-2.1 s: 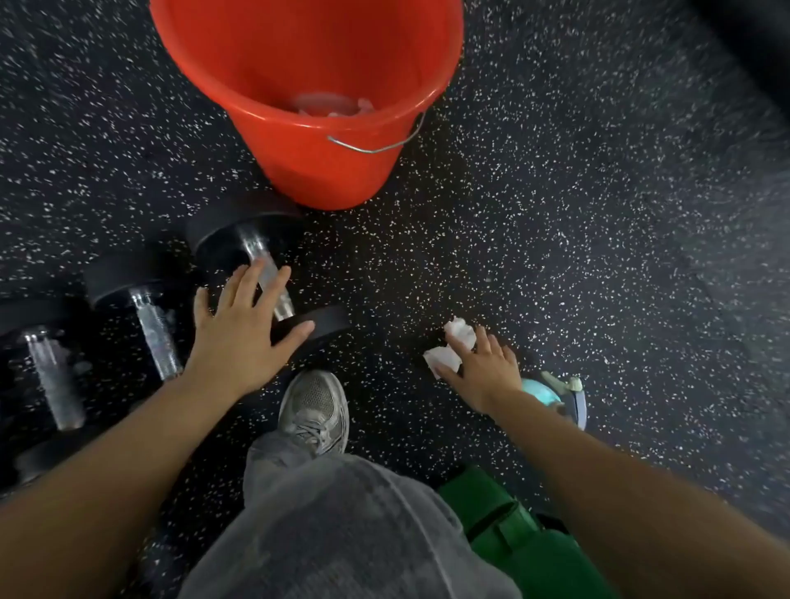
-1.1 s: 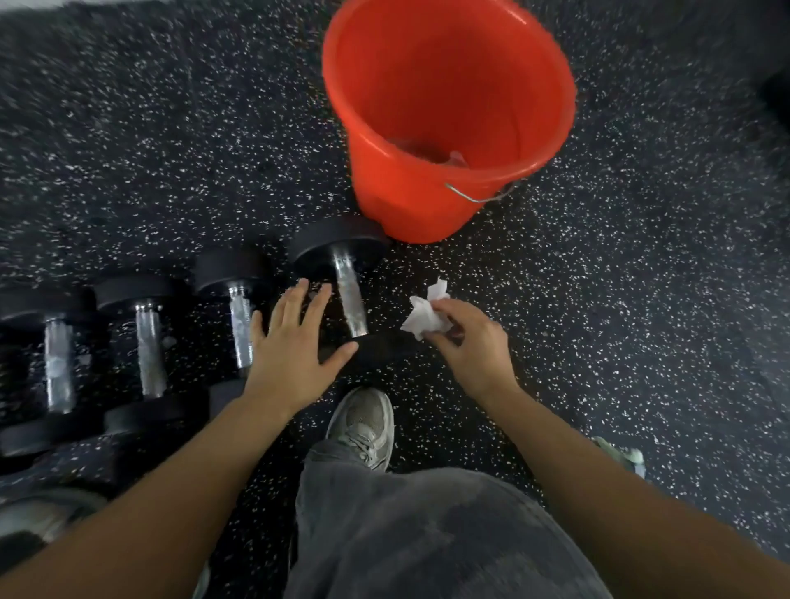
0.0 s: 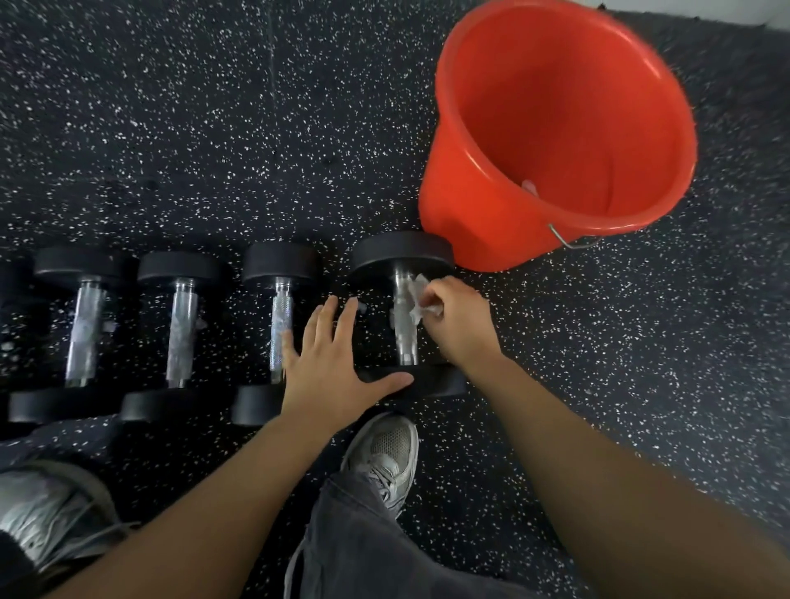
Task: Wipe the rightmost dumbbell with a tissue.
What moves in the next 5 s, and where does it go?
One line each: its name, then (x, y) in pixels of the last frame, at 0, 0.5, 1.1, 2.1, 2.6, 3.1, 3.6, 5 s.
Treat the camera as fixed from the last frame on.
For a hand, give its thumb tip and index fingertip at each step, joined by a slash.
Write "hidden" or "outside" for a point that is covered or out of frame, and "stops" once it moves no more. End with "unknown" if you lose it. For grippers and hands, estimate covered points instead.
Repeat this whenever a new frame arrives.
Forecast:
white crumpled tissue: (420, 300) (413, 304) (412, 295) (417, 302) (404, 320) (381, 338) (372, 348) (406, 329)
large black dumbbell with chrome handle: (405, 319) (406, 319) (412, 321) (420, 319) (404, 318) (380, 319) (371, 319) (410, 316)
left hand: (411, 371)/(349, 293) (411, 370)/(350, 296) (423, 371)/(364, 302) (434, 381)/(375, 315) (425, 374)/(367, 307) (367, 378)/(312, 307) (373, 373)/(313, 303) (406, 375)/(356, 315)
right hand: (422, 309)/(420, 304) (410, 307)/(406, 290) (411, 299)/(403, 286) (421, 305)/(408, 292) (407, 327)/(392, 316) (386, 346)/(367, 334) (377, 359)/(362, 351) (405, 345)/(396, 337)

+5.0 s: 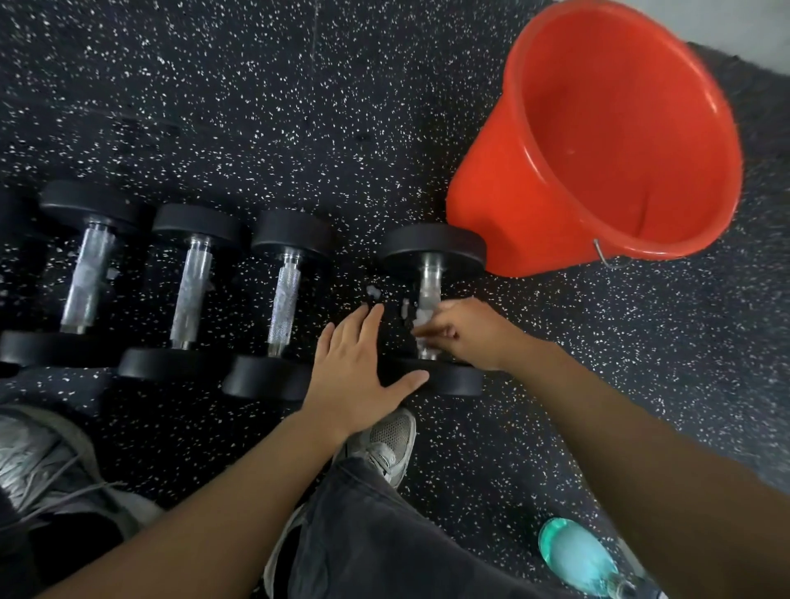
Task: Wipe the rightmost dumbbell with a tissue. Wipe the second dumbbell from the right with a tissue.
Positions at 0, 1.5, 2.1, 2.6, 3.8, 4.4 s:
white crumpled tissue: (423, 322) (434, 317) (339, 314) (285, 279) (285, 303) (283, 298)
black dumbbell with chrome handle: (284, 304) (284, 304) (284, 304) (289, 310) (301, 307) (302, 307)
left hand: (424, 369)/(377, 300) (439, 376)/(386, 297) (289, 359)/(229, 286) (249, 374)/(179, 303) (278, 376)/(201, 304) (281, 377)/(204, 305)
right hand: (420, 338)/(411, 329) (432, 338)/(422, 330) (341, 327)/(324, 309) (292, 285)/(276, 268) (296, 306)/(281, 278) (293, 303)/(276, 286)

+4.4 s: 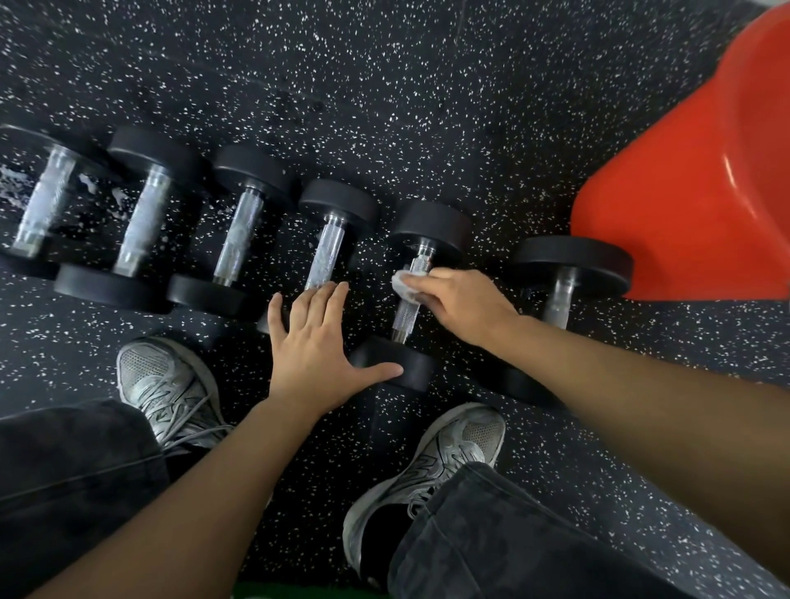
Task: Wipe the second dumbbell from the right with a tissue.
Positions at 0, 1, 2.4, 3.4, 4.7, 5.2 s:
white crumpled tissue: (406, 285) (384, 314) (409, 293) (441, 278) (425, 323) (442, 277)
black dumbbell with chrome handle: (412, 295) (409, 292) (431, 301) (444, 307) (454, 306) (454, 310)
left hand: (404, 362)/(338, 280) (402, 363)/(341, 279) (411, 357)/(349, 288) (427, 367)/(365, 297) (429, 365)/(367, 299) (435, 366)/(364, 299)
right hand: (416, 292)/(401, 272) (414, 335)/(382, 318) (432, 308)/(409, 296) (456, 285)/(442, 269) (443, 340)/(417, 330) (453, 298)/(436, 294)

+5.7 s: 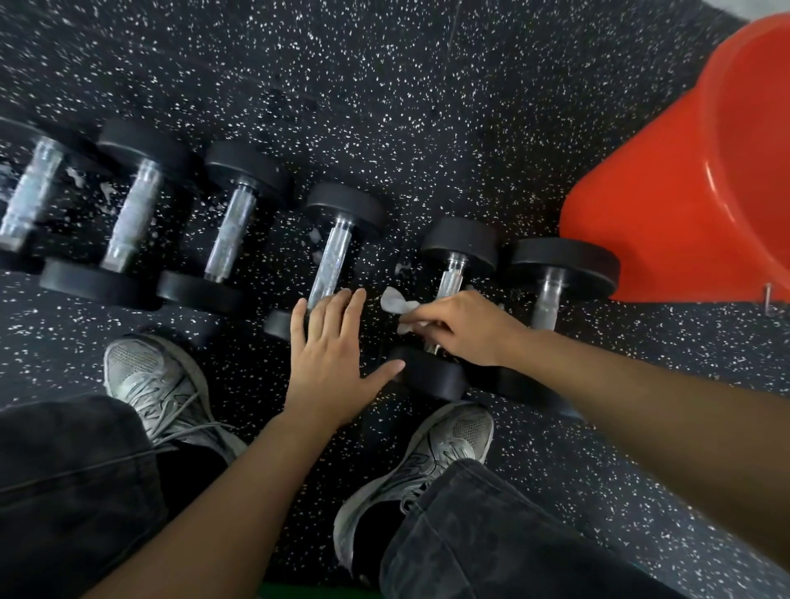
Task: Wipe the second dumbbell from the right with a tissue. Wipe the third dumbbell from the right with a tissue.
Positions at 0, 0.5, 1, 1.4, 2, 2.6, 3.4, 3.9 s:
white crumpled tissue: (399, 306) (364, 282) (355, 259) (335, 290) (335, 251) (337, 256) (321, 245) (311, 242)
black dumbbell with chrome handle: (444, 306) (405, 295) stops
black dumbbell with chrome handle: (330, 263) (319, 266) (338, 273) (340, 269) (339, 273) (339, 272) (320, 264) (303, 263)
left hand: (402, 356)/(355, 293) (304, 313)/(273, 280) (334, 322)/(279, 281) (335, 327)/(275, 282) (338, 327)/(273, 276) (334, 328)/(271, 269) (317, 324)/(248, 262) (288, 310)/(211, 251)
right hand: (417, 329)/(398, 316) (373, 295)/(358, 249) (366, 261)/(348, 230) (351, 315)/(325, 304) (360, 266)/(334, 247) (370, 280)/(331, 259) (353, 265)/(324, 239) (334, 267)/(309, 239)

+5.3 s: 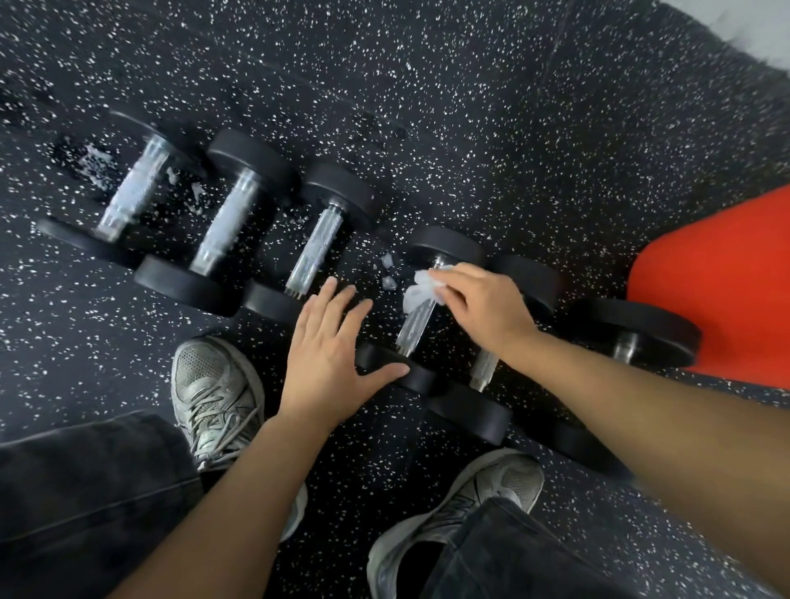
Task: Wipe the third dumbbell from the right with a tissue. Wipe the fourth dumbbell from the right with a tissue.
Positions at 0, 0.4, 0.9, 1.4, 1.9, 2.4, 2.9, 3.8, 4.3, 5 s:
white crumpled tissue: (422, 291) (424, 295) (424, 325) (417, 329) (395, 314) (350, 273) (344, 241) (327, 268) (347, 243) (307, 264)
black dumbbell with chrome handle: (421, 310) (425, 312) (442, 317) (443, 317) (440, 317) (424, 310) stops
black dumbbell with chrome handle: (315, 249) (315, 249) (315, 249) (315, 249) (315, 249) (313, 251) (337, 263) (347, 265) (351, 268) (324, 254)
left hand: (406, 361)/(361, 301) (416, 367)/(376, 300) (451, 382)/(395, 310) (438, 374)/(375, 301) (421, 367)/(361, 289) (301, 296)/(249, 256) (308, 303)/(274, 263) (339, 320)/(271, 266) (345, 321)/(268, 260) (302, 301)/(248, 259)
right hand: (440, 285)/(432, 269) (442, 286)/(433, 270) (432, 327)/(421, 317) (427, 332)/(410, 322) (406, 311)/(393, 296) (365, 264)/(352, 251) (355, 235)/(342, 219) (335, 272)/(320, 262) (358, 239)/(343, 225) (314, 273)/(297, 263)

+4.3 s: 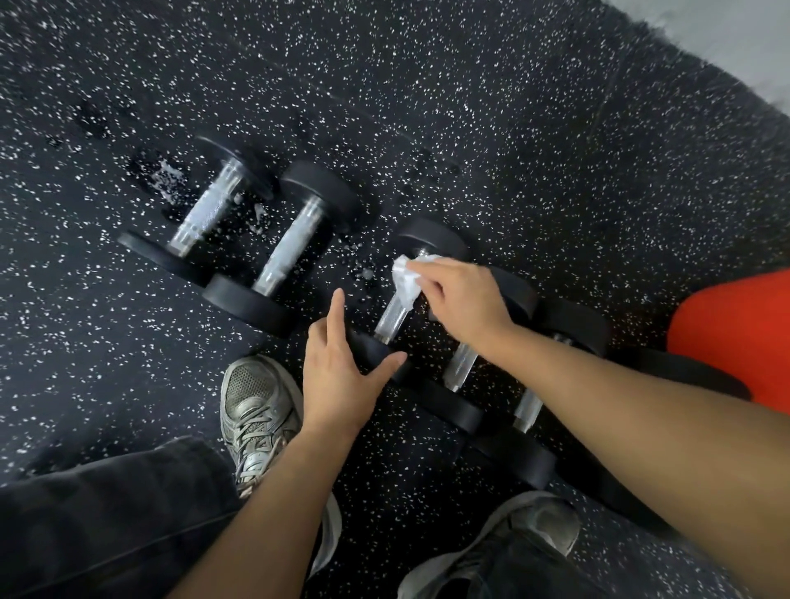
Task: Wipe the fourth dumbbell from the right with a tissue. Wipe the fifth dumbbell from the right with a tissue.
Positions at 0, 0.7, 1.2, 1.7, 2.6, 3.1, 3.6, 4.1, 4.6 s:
white crumpled tissue: (409, 278) (370, 295) (375, 268) (394, 285) (387, 302) (400, 291) (381, 321) (334, 289) (325, 246)
black dumbbell with chrome handle: (404, 299) (380, 283) (372, 281) (392, 293) (402, 296) (404, 297) (405, 296) (384, 289) (384, 289)
left hand: (403, 355)/(334, 289) (364, 332)/(315, 287) (347, 317)/(287, 273) (391, 344)/(334, 291) (405, 357)/(340, 289) (409, 359)/(342, 292) (369, 338)/(326, 281) (266, 299)/(214, 266) (258, 300)/(221, 274)
right hand: (421, 275)/(406, 260) (376, 305)/(359, 293) (390, 276)/(379, 264) (409, 286)/(405, 286) (385, 315)/(371, 306) (415, 288)/(403, 273) (391, 320)/(378, 312) (345, 286)/(334, 275) (341, 249)/(331, 233)

